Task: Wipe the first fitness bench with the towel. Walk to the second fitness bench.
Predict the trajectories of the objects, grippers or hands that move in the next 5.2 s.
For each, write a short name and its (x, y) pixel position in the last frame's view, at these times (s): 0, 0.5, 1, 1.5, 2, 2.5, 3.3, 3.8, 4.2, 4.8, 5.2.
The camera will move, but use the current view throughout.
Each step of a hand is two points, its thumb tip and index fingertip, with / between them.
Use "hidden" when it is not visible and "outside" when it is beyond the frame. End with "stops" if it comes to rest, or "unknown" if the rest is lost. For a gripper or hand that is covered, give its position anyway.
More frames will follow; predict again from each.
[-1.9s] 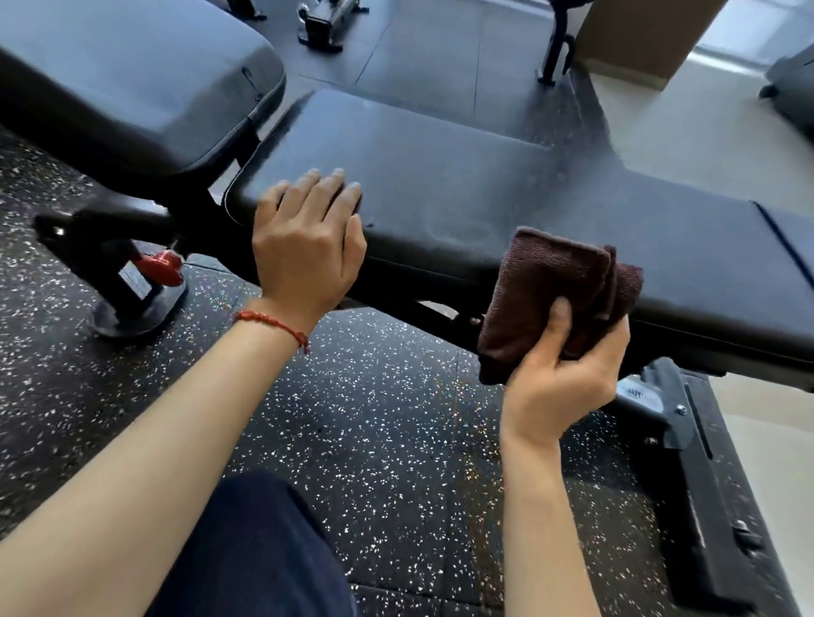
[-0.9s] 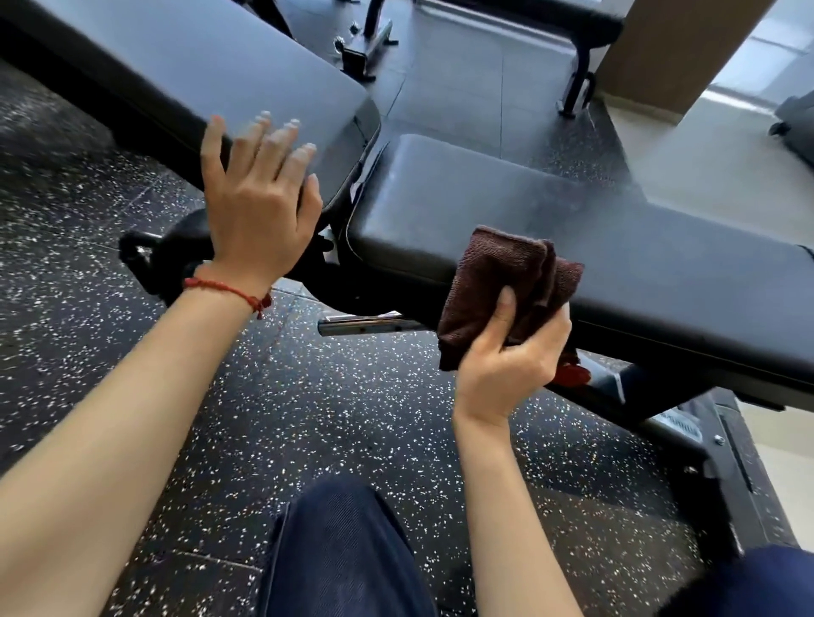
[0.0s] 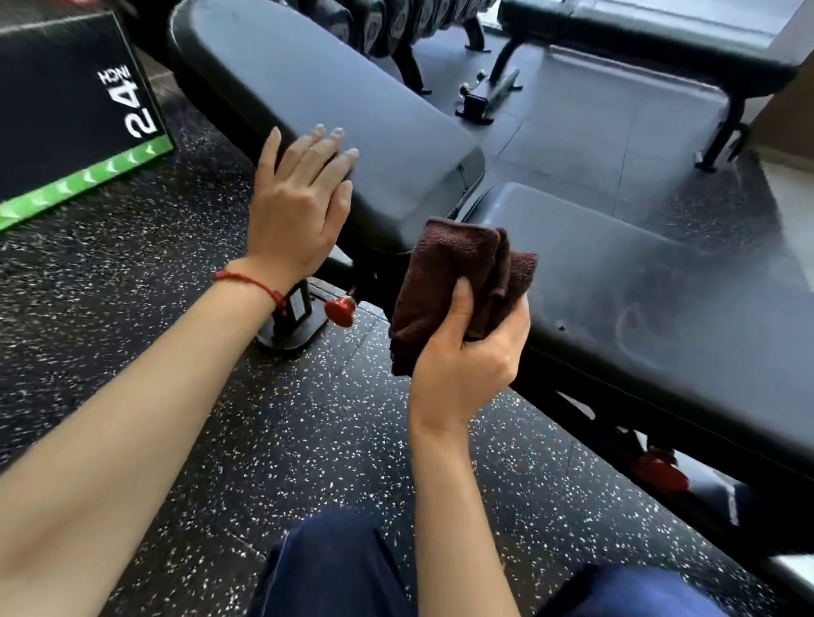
brown folded towel: (454, 282) (439, 257) (436, 238) outside hidden outside outside outside outside outside outside
left hand: (345, 175)/(349, 148) (341, 200)/(338, 169) (242, 234)/(232, 236) unknown
right hand: (466, 279)/(511, 274) (460, 234)/(483, 243) (451, 206)/(477, 204) outside unknown

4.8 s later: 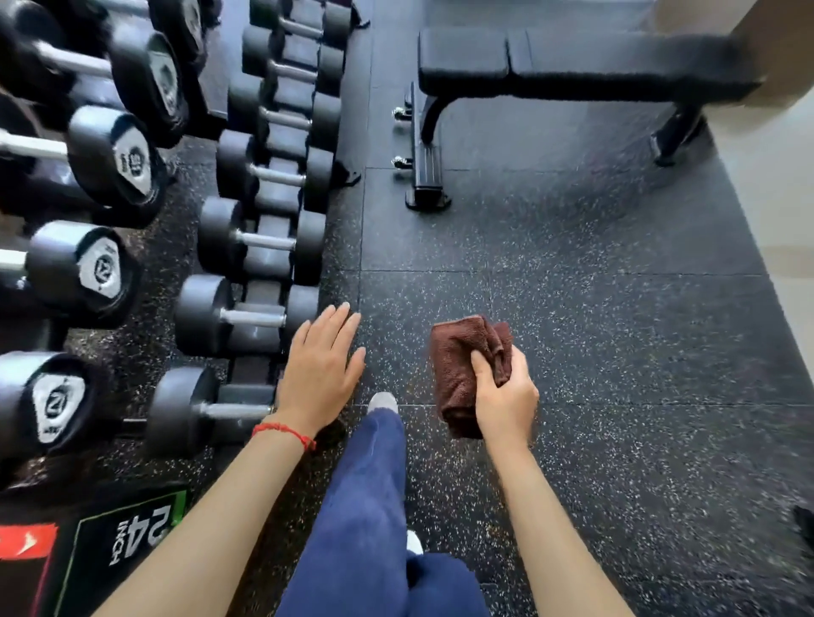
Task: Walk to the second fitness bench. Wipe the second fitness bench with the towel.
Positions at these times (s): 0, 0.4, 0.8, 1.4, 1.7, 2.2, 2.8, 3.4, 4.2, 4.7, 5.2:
brown folded towel: (468, 366) (481, 215) (489, 134) (508, 24) outside outside (483, 25) (469, 36) (479, 27) (466, 33) (472, 44)
left hand: (360, 346)/(353, 320) (383, 193)/(379, 181) (418, 101)/(411, 94) (447, 1)/(438, 4) outside outside (441, 17)/(436, 15) (434, 50)/(429, 43) stops
right hand: (475, 351)/(492, 343) (489, 201)/(506, 203) (496, 117)/(513, 123) (515, 8)/(527, 17) outside outside (486, 16)/(492, 23) (468, 24)/(480, 37) (479, 18)/(490, 22) (468, 22)/(478, 29) (473, 34)/(485, 42)

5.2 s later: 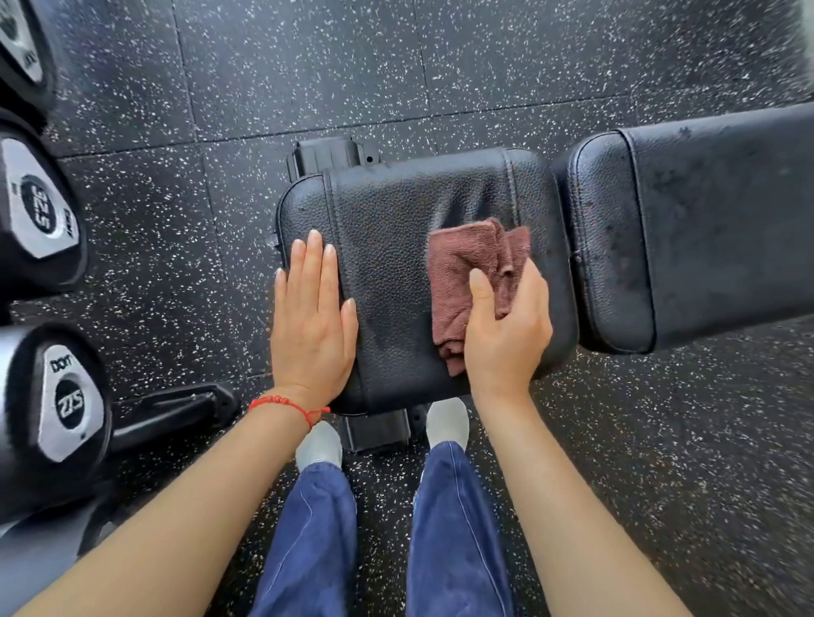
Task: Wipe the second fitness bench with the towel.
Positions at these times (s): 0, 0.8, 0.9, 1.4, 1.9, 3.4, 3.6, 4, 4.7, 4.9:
brown folded towel: (474, 284) (562, 336) (576, 342) (672, 315) (644, 243) (695, 273) (702, 304) (700, 161) (746, 251) (751, 153)
left hand: (343, 292)/(321, 245) (382, 341)/(357, 292) (408, 349)/(382, 299) (569, 322)/(539, 275) (538, 277)/(514, 230) (610, 234)/(594, 190) (612, 234)/(596, 189) (615, 233)/(595, 187) (661, 248)/(646, 207) (664, 249)/(646, 207)
right hand: (479, 266)/(514, 257) (574, 321)/(588, 310) (592, 326)/(604, 312) (689, 302)/(703, 282) (660, 224)/(675, 221) (711, 258)/(712, 244) (720, 289)/(721, 276) (723, 135)/(729, 130) (768, 224)/(761, 218) (782, 125)/(786, 120)

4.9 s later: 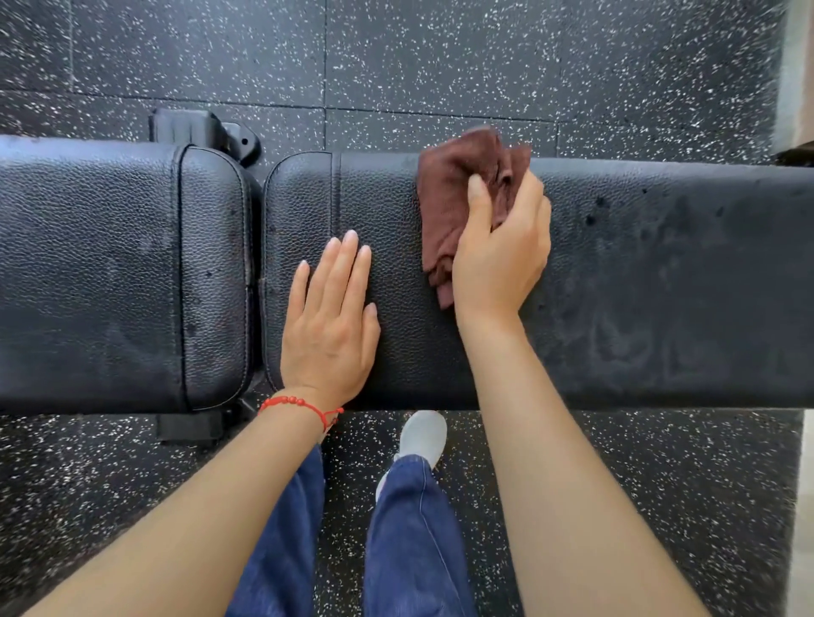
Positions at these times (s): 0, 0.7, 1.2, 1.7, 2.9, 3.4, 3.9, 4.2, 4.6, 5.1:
brown folded towel: (468, 204) (484, 344) (531, 234) (559, 327) (663, 209) (677, 348) (731, 277) (735, 355) (773, 212) (779, 353)
left hand: (365, 297)/(358, 244) (363, 296)/(355, 243) (454, 276)/(445, 222) (456, 276)/(445, 221) (536, 285)/(521, 231) (598, 280)/(589, 229) (603, 278)/(593, 228) (600, 278)/(592, 228) (685, 285)/(677, 233) (682, 290)/(676, 238)
right hand: (483, 175)/(519, 172) (496, 318)/(521, 311) (547, 214)/(577, 212) (576, 299)/(592, 289) (691, 188)/(718, 182) (697, 326)/(707, 314) (758, 263)/(761, 254) (764, 333)/(757, 324) outside (813, 331)/(798, 328)

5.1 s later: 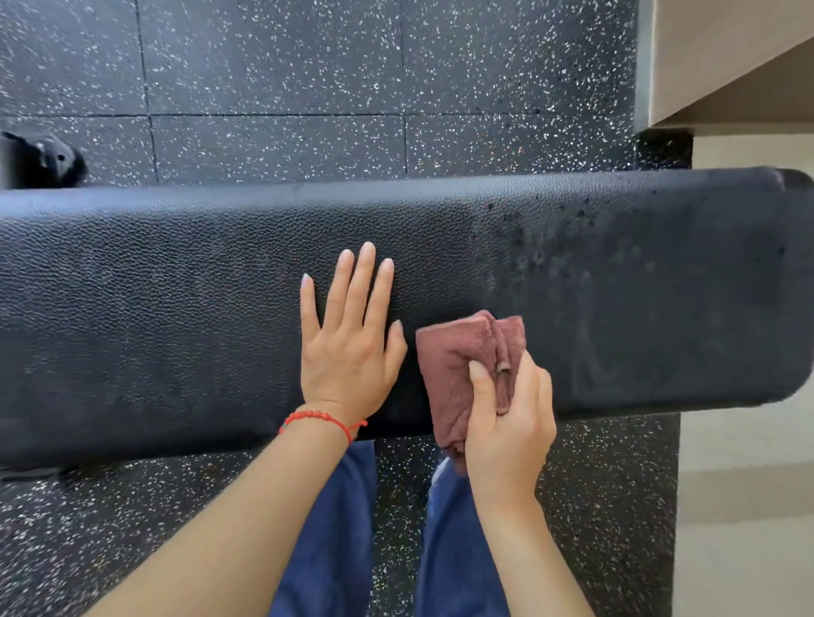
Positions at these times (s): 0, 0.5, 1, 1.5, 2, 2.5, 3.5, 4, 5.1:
brown folded towel: (468, 379) (516, 267) (557, 335) (583, 303) (609, 311) (650, 325) (731, 366) (754, 214) (744, 414)
left hand: (390, 314)/(380, 259) (390, 312)/(377, 258) (468, 317)/(466, 263) (471, 316)/(466, 263) (525, 318)/(509, 265) (527, 316)/(509, 267) (626, 334)/(607, 288) (633, 332)/(611, 286) (549, 386)/(535, 351)
right hand: (480, 359)/(506, 348) (529, 251)/(558, 239) (572, 315)/(591, 297) (598, 291)/(618, 278) (631, 288)/(640, 274) (672, 314)/(679, 296) (758, 349)/(747, 322) (790, 191)/(795, 169) (764, 412)/(768, 377)

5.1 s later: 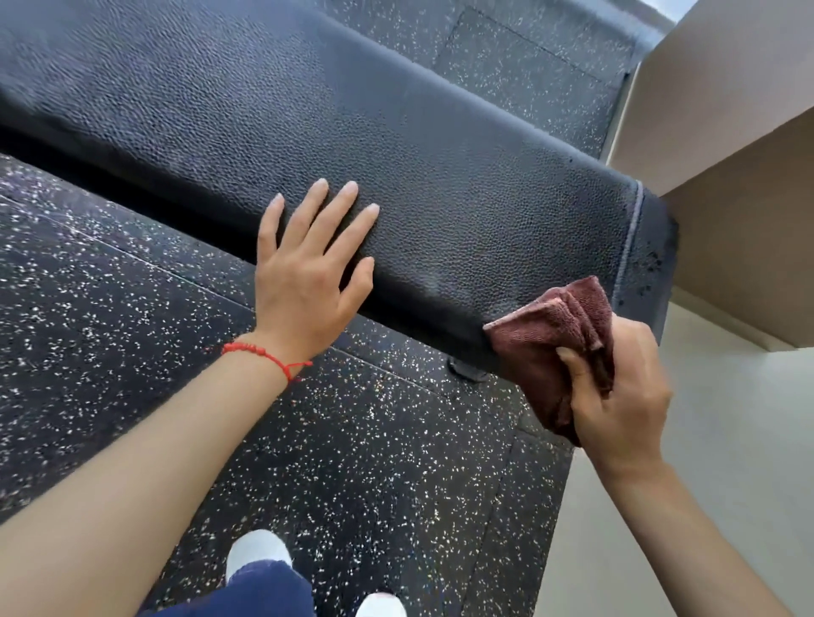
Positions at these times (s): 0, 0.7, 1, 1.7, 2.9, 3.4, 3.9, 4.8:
brown folded towel: (557, 349) (535, 340) (470, 310) (309, 250) (163, 207) (57, 159) outside outside
left hand: (366, 244)/(367, 199) (366, 239)/(367, 199) (364, 242)/(370, 200) (121, 137)/(135, 97) outside outside outside outside
right hand: (572, 330)/(589, 310) (550, 330)/(592, 317) (483, 299)/(524, 284) (303, 244)/(359, 240) (150, 214)/(223, 209) (14, 143)/(76, 107) outside outside

